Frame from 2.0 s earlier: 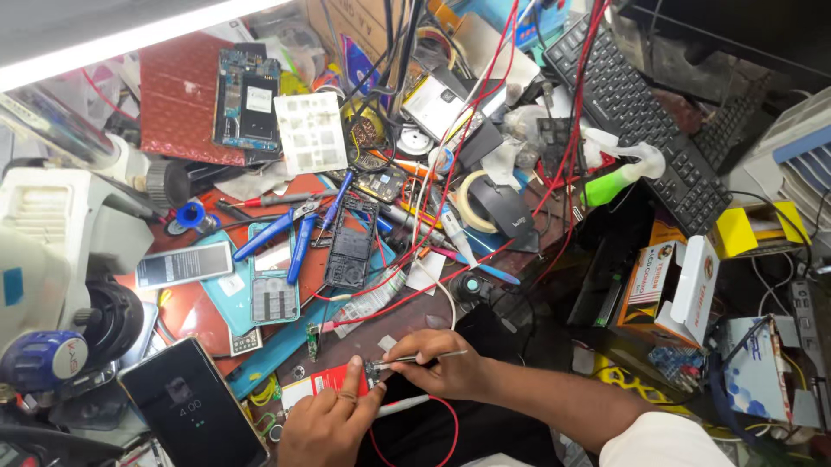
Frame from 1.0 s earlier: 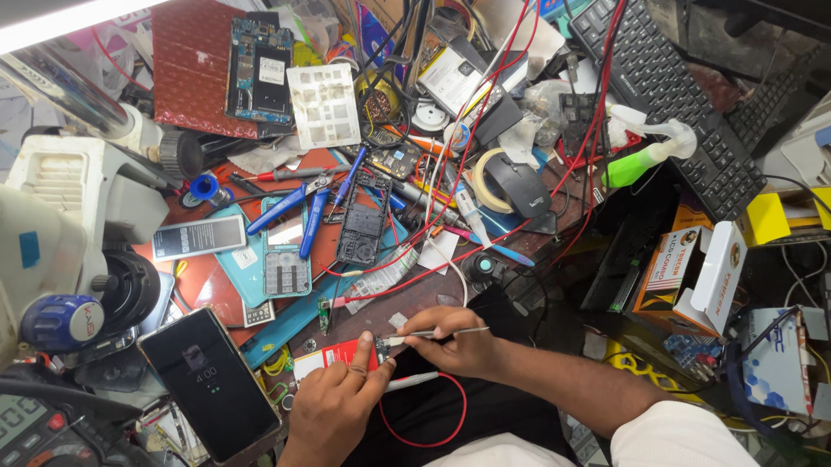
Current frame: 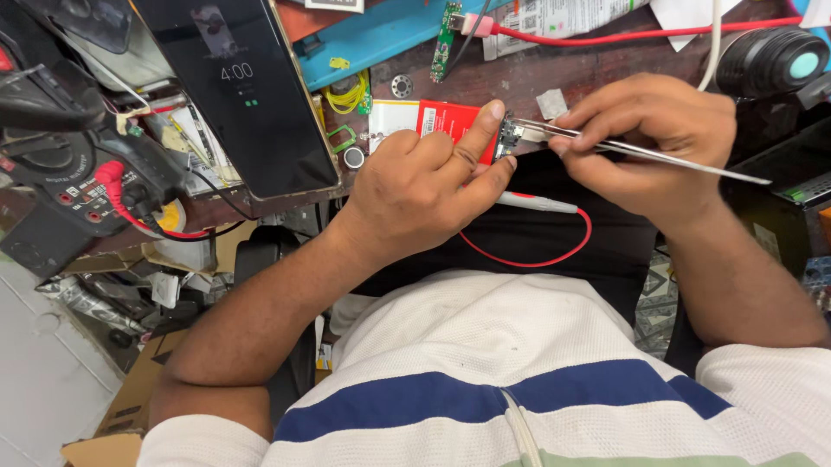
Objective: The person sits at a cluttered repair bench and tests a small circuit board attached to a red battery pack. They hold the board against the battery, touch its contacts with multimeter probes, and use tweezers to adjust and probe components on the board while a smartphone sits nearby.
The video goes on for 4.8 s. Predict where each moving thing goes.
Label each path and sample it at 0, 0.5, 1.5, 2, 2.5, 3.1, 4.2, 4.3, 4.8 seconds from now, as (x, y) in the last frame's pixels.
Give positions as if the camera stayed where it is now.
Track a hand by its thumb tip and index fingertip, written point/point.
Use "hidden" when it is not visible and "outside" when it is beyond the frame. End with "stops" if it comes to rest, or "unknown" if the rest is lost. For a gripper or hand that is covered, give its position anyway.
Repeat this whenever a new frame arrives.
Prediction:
metal tweezers: (636, 150) (637, 153) (634, 157) (596, 145) (599, 145) (695, 111) (631, 100) (630, 98) (624, 98)
red battery with small circuit board: (461, 131) (459, 127) (462, 126) (443, 121) (448, 122) (465, 121) (460, 103) stops
left hand: (487, 173)/(499, 158) (488, 173)/(496, 158) (483, 174)/(495, 162) (457, 169)/(484, 150) (454, 171)/(486, 154) (489, 171)/(495, 159) (480, 135)/(475, 136) (476, 133)/(476, 133) (476, 134)/(477, 129)
right hand: (558, 135)/(583, 135) (554, 135)/(583, 139) (554, 143)/(584, 145) (529, 140)/(563, 143) (531, 140)/(573, 146) (615, 97)/(695, 64) (612, 105)/(621, 101) (614, 100)/(620, 96) (606, 106)/(615, 97)

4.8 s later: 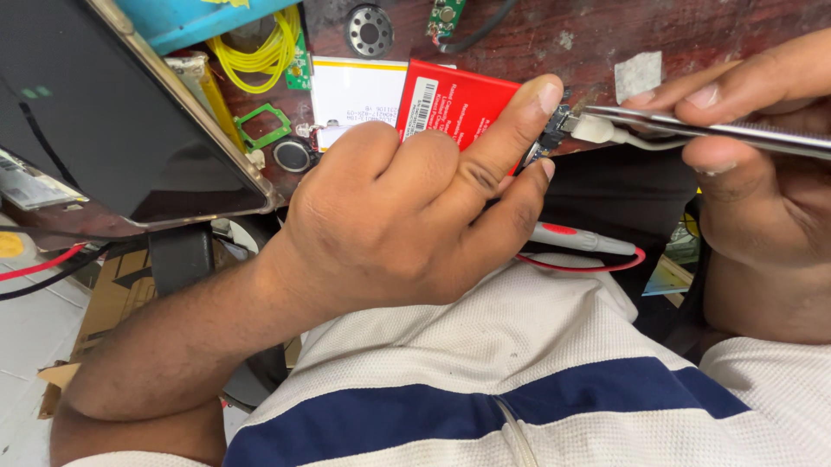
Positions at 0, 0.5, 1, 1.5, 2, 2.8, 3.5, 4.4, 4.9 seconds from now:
metal tweezers: (727, 131) (714, 133) (713, 146) (693, 177) (684, 195) (683, 192) (681, 194) (704, 153) (709, 167)
right hand: (698, 148)/(708, 115) (692, 154)/(698, 121) (684, 177)/(694, 159) (631, 183)/(664, 152) (618, 208)/(651, 183) (629, 207)/(655, 191) (635, 201)/(684, 183) (676, 197)/(693, 154) (690, 191)/(691, 147)

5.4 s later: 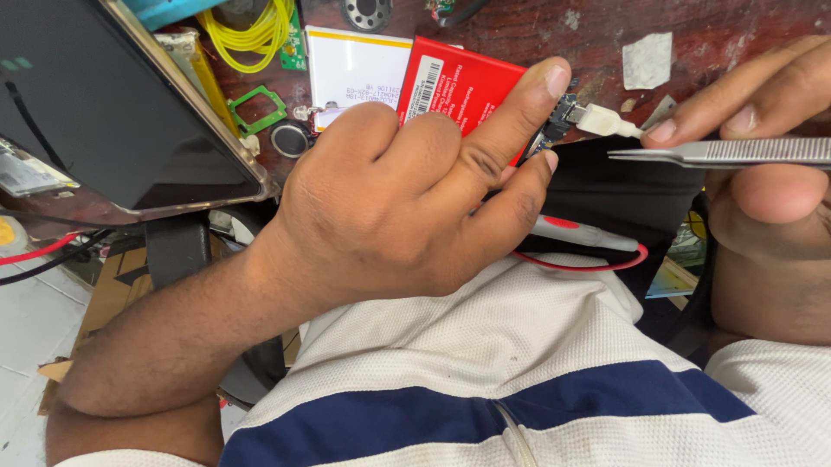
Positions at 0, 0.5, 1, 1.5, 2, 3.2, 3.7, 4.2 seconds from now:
metal tweezers: (740, 153) (739, 134) (740, 97) (736, 120) (737, 122) (750, 76) (737, 104) (803, 152)
red battery with small circuit board: (467, 92) (471, 90) (469, 91) (468, 94) (468, 94) (485, 87) (470, 94) (469, 121)
left hand: (479, 164)/(486, 153) (480, 169)/(482, 152) (475, 169)/(482, 154) (479, 167)/(482, 153) (486, 167)/(484, 156) (475, 166)/(478, 161) (477, 167)/(470, 162) (493, 182)/(511, 183)
right hand: (783, 216)/(746, 134) (811, 181)/(760, 110) (777, 174)/(739, 113) (761, 152)/(720, 105) (752, 153)/(718, 106) (790, 102)/(747, 75) (772, 123)/(744, 91) (781, 160)/(767, 128)

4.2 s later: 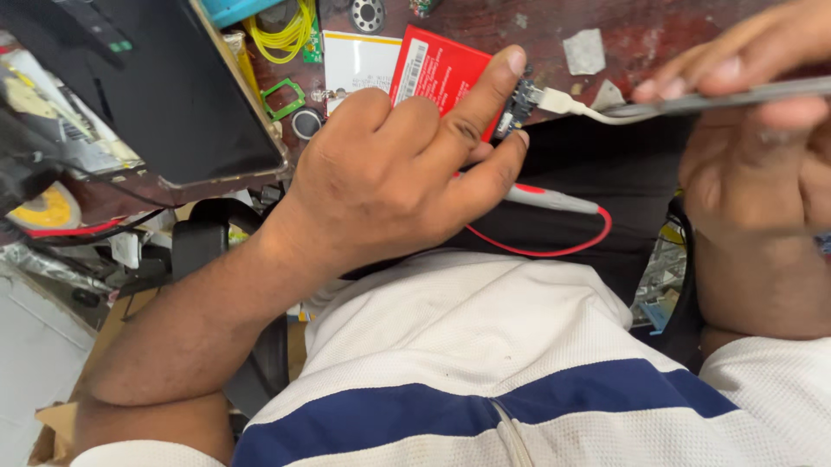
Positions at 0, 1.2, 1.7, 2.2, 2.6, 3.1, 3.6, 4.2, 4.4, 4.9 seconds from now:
metal tweezers: (740, 96) (637, 47) stops
red battery with small circuit board: (452, 79) (474, 73) stops
red multimeter probe: (548, 198) outside (740, 377) (752, 294) (761, 238) hidden hidden (719, 208) (686, 169) (687, 173)
black multimeter probe: hidden hidden hidden hidden hidden hidden (571, 331) (458, 315) (463, 283) (458, 289)
left hand: (476, 134)/(491, 131) (502, 341)/(541, 303) (602, 287)/(624, 269) (648, 205)/(630, 179) (766, 394)/(712, 355) (726, 373)/(718, 295) (638, 327)/(611, 302) (527, 313)/(527, 261) (529, 275)/(536, 221) (524, 278)/(509, 217)
right hand: (724, 106)/(710, 84) outside unknown

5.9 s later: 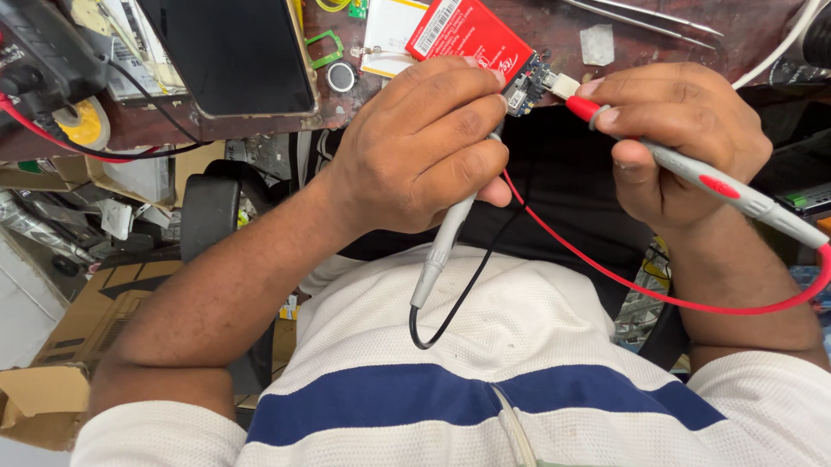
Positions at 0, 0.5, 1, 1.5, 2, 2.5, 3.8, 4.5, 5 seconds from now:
red battery with small circuit board: (474, 36) (474, 36) (474, 36) (474, 36) (474, 36) (474, 36) (474, 36) (474, 36) (491, 78)
red multimeter probe: (695, 171) (677, 176) (677, 133) (686, 164) (702, 158) (704, 152) (597, 285) (435, 242) (402, 242)
black multimeter probe: (452, 223) (454, 222) (479, 210) (462, 223) (459, 220) (461, 221) (492, 350) (431, 271) (409, 219)
white USB cable: (565, 86) (565, 86) (565, 86) (565, 86) (565, 86) (565, 86) (565, 86) (565, 86) (540, 94)
left hand: (517, 204)/(488, 149) (512, 205)/(484, 150) (520, 195)/(499, 148) (511, 203)/(483, 153) (517, 204)/(485, 154) (517, 200)/(485, 151) (521, 303)/(485, 269) (410, 297)/(411, 234) (473, 150)/(499, 62)
right hand: (613, 144)/(608, 116) (595, 127)/(604, 119) (621, 115)/(621, 115) (601, 110)/(605, 118) (618, 130)/(609, 115) (613, 117)/(608, 113) (527, 261)/(532, 231) (635, 131)/(644, 123) (542, 127)/(554, 112)

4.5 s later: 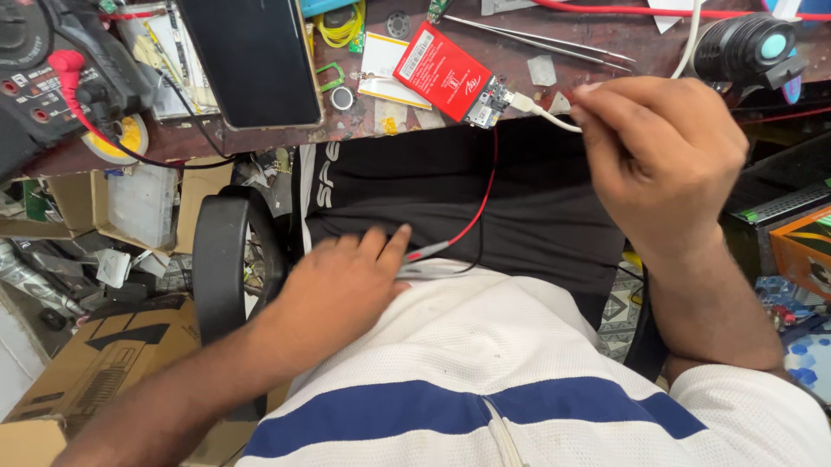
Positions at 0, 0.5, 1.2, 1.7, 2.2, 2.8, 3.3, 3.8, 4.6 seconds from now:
red battery with small circuit board: (447, 73) (463, 97) (457, 89) (460, 85) (462, 88) (469, 95) (467, 94) (471, 98) (478, 105)
red multimeter probe: (426, 252) (394, 253) stops
black multimeter probe: (422, 271) (403, 221) stops
white USB cable: (523, 104) (507, 105) (503, 102) (504, 100) (502, 101) (502, 102) (515, 104) stops
left hand: (402, 293)/(402, 233) (452, 138)/(467, 57) (460, 126)/(476, 54) (472, 125)/(484, 51) (469, 127)/(484, 53) (460, 128)/(482, 54) (464, 128)/(479, 57) (486, 139)/(479, 52) (476, 114)/(482, 52)
right hand: (582, 111)/(586, 99) (508, 118)/(515, 101) (516, 109)/(524, 90) (520, 105)/(531, 84) (518, 107)/(527, 86) (514, 104)/(526, 89) (527, 113)/(543, 89) (531, 112)/(535, 104) (537, 113)/(543, 96)

